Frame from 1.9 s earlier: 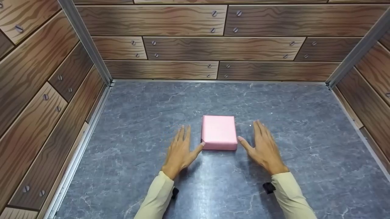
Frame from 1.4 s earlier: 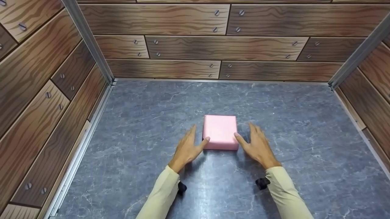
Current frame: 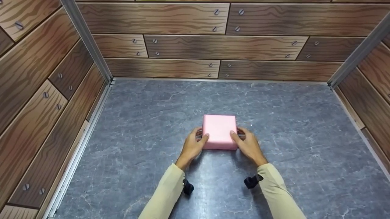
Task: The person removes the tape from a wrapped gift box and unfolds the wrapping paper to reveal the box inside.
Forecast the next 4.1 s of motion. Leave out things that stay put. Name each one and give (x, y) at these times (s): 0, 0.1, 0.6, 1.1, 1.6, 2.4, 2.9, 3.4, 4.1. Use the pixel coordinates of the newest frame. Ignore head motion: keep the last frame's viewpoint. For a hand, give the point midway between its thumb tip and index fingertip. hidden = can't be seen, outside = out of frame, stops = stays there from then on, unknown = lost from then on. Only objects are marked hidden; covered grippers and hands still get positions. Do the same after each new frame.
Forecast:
left hand: (211, 133) (211, 133) (212, 133) (212, 132) (212, 131) (208, 127) (206, 125) stops

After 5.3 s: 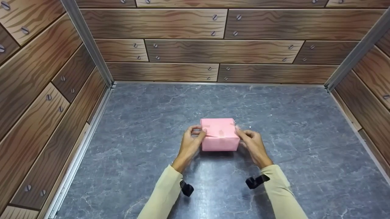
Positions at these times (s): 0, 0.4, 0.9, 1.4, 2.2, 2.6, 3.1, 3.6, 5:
left hand: (210, 131) (211, 136) (211, 141) (213, 143) (220, 138) (230, 140) stops
right hand: (240, 134) (238, 140) (237, 144) (237, 144) (240, 141) (237, 134) (236, 133) (238, 133) (242, 134)

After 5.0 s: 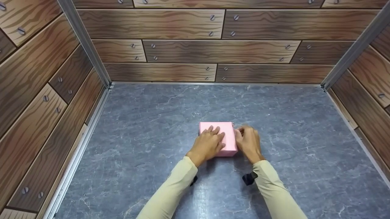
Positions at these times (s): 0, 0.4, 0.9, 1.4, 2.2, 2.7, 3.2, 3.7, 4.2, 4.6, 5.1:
right hand: (241, 134) (242, 134) (243, 134) (245, 135) (246, 135) (247, 133) (243, 135) (232, 144) (231, 148) (231, 148) (229, 152)

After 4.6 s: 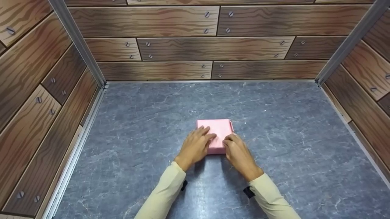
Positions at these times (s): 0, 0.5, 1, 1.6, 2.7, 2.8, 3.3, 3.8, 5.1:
right hand: (229, 145) (227, 149) (229, 145) (228, 140) (230, 137) (229, 137) (227, 135) (230, 133) (242, 133)

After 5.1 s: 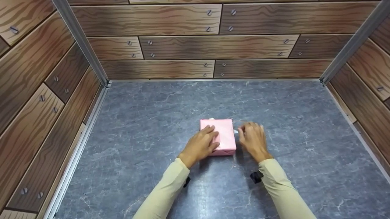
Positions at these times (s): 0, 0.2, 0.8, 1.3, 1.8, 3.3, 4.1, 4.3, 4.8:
right hand: (244, 132) (245, 133) (248, 133) (249, 135) (247, 132) (231, 147) (229, 142) stops

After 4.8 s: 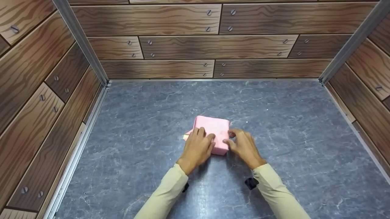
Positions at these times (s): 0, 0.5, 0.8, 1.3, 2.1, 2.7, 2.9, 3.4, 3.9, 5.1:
left hand: (219, 142) (217, 141) (218, 141) (218, 141) (218, 141) (218, 141) (218, 141) (218, 141) (217, 143) (201, 151)
right hand: (231, 139) (230, 138) (231, 137) (227, 135) (229, 133) (238, 133) (241, 133) (245, 133) (248, 132) (235, 147)

